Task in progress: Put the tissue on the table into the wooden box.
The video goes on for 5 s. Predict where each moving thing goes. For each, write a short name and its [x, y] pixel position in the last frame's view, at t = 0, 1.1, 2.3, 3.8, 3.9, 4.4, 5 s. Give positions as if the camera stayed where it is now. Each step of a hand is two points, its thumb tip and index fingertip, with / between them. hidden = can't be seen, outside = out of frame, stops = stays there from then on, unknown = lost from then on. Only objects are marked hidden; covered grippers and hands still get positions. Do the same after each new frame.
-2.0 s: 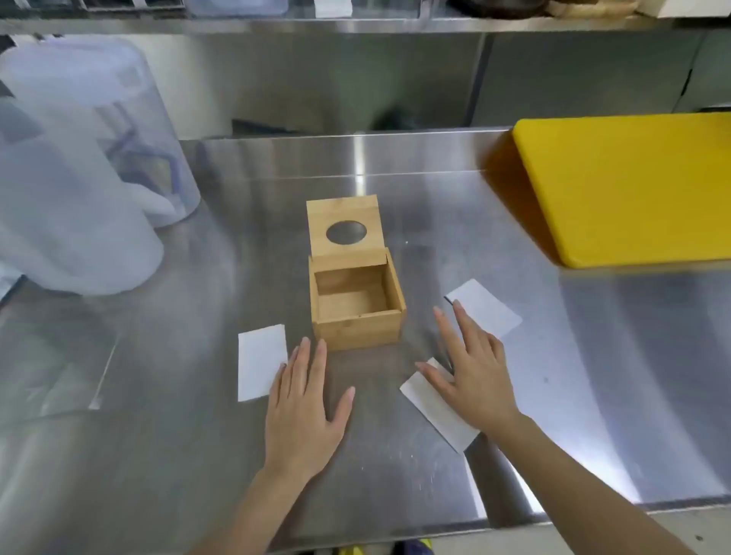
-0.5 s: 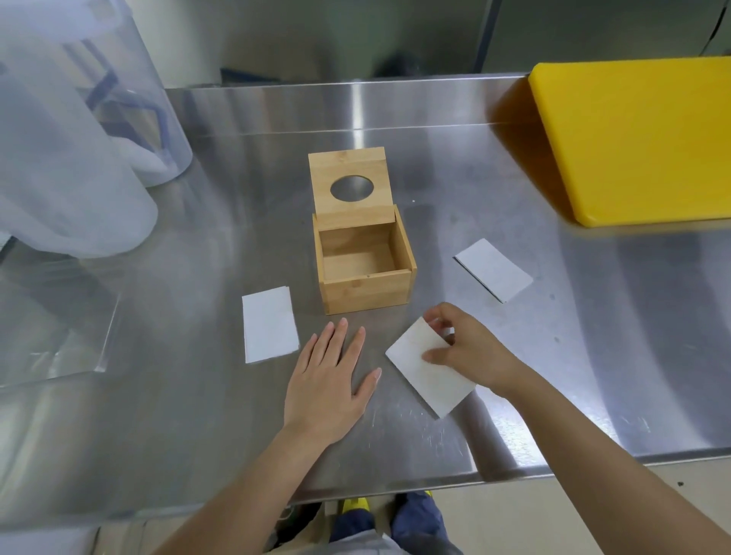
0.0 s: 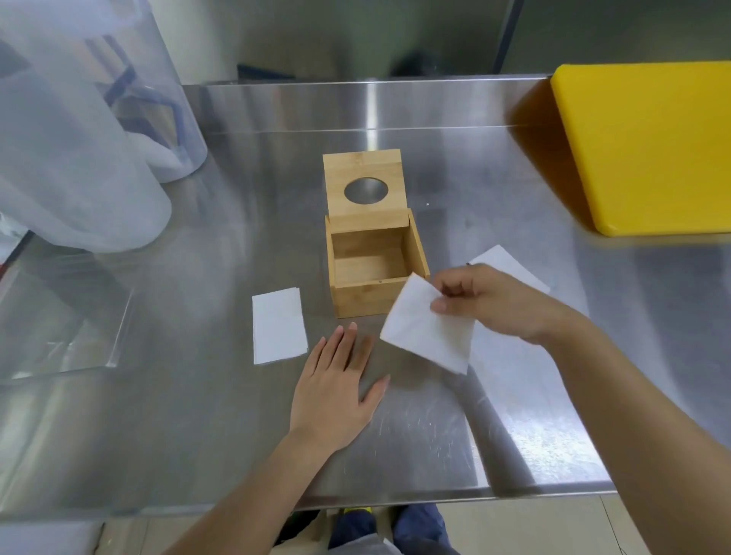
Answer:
white folded tissue: [429, 325] [358, 276] [370, 274] [370, 274] [370, 274] hidden hidden
white folded tissue: [509, 269] [509, 269] [494, 265] [425, 220] [399, 228] [370, 261] [362, 273]
right hand: [430, 303]/[431, 312] [369, 262]/[367, 271] [500, 261]/[510, 238] [441, 211]/[443, 206] [412, 215]/[411, 212] [378, 245]/[375, 243] [383, 260]/[379, 270]

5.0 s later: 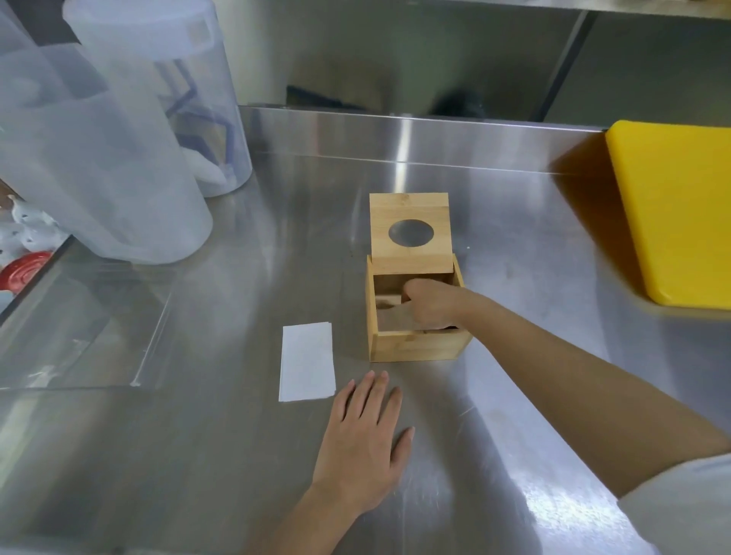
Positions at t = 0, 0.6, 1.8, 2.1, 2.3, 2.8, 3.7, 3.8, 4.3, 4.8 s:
white folded tissue: [307, 362] [307, 362] [307, 362] [307, 362] [307, 362] [306, 366] [306, 385] [309, 379] [411, 303] [418, 315]
left hand: [406, 429]/[391, 400] [406, 430]/[391, 400] [262, 414]/[230, 381] [255, 418]/[223, 387] [256, 419]/[226, 389] [260, 416]/[231, 386] [261, 418]/[241, 383] stops
right hand: [422, 307]/[416, 315] [402, 306]/[398, 297] [375, 291]/[378, 295] [333, 286]/[339, 294] [292, 325]/[293, 306] [306, 362]/[321, 334] [314, 359]/[297, 363] [314, 359]/[308, 364] [411, 284]/[414, 298] [418, 300]/[413, 316]

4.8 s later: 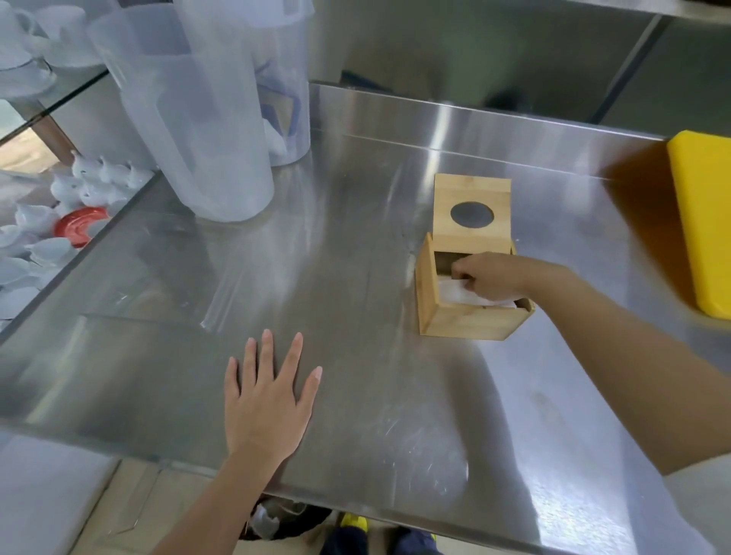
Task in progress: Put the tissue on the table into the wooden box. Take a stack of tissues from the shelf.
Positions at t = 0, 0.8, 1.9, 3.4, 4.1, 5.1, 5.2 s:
white folded tissue: [471, 293] [449, 295] [467, 297] hidden hidden hidden hidden
stack of white tissues: hidden hidden outside outside outside [522, 34] [520, 45]
left hand: [313, 366]/[292, 338] [314, 366]/[293, 348] [325, 358]/[301, 325] outside outside [507, 27]/[495, 48] [508, 38]/[496, 57]
right hand: [472, 279]/[467, 293] [449, 295]/[451, 296] [451, 289]/[451, 281] outside outside [541, 30]/[529, 44] [541, 47]/[528, 61]

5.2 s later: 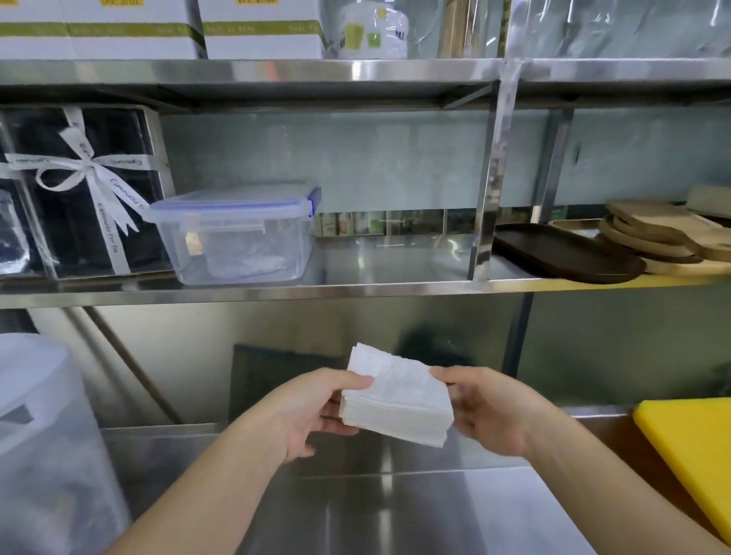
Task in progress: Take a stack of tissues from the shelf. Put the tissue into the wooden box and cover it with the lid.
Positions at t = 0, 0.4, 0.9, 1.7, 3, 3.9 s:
stack of white tissues: [396, 395] [422, 454] outside hidden hidden hidden
left hand: [376, 386]/[371, 397] [388, 447]/[389, 457] outside unknown
right hand: [426, 377]/[417, 385] [459, 451]/[462, 471] outside unknown

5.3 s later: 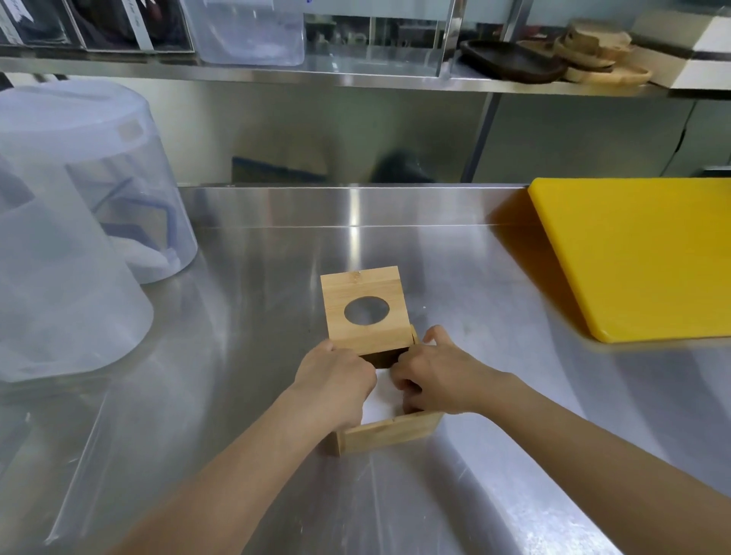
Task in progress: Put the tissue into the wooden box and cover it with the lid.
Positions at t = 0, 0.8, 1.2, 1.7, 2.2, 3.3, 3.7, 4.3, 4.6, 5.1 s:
wooden box lid with oval hole: [367, 310] [367, 310] [368, 310] [373, 322] [376, 330] [381, 380] stops
left hand: [352, 390]/[355, 389] [330, 329]/[328, 320] [341, 344]/[348, 328] [334, 363]/[344, 334] [317, 311]/[345, 338] [387, 371]/[342, 319] [400, 398]/[357, 358] [406, 403]/[372, 335] stops
right hand: [404, 387]/[412, 385] [412, 325]/[412, 317] [404, 331]/[399, 318] [413, 347]/[406, 330] [413, 309]/[390, 330] [410, 358]/[415, 332] [394, 371]/[384, 383] [378, 362]/[375, 359] [383, 363]/[376, 366] [394, 382]/[391, 391]

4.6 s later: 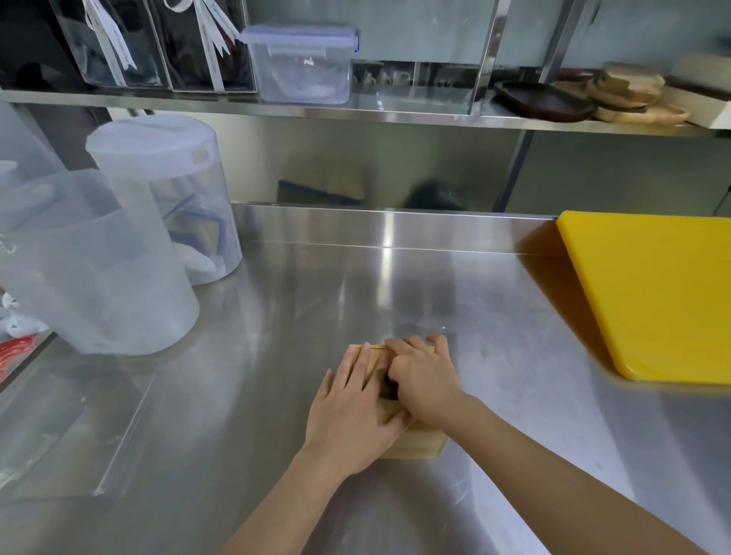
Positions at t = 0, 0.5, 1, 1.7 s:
left hand: [414, 405]/[386, 346] [413, 408]/[389, 348] [403, 390]/[389, 382] [373, 377]/[364, 380]
right hand: [397, 372]/[391, 375] [405, 390]/[402, 398] [404, 379]/[394, 379] [405, 375]/[394, 368]

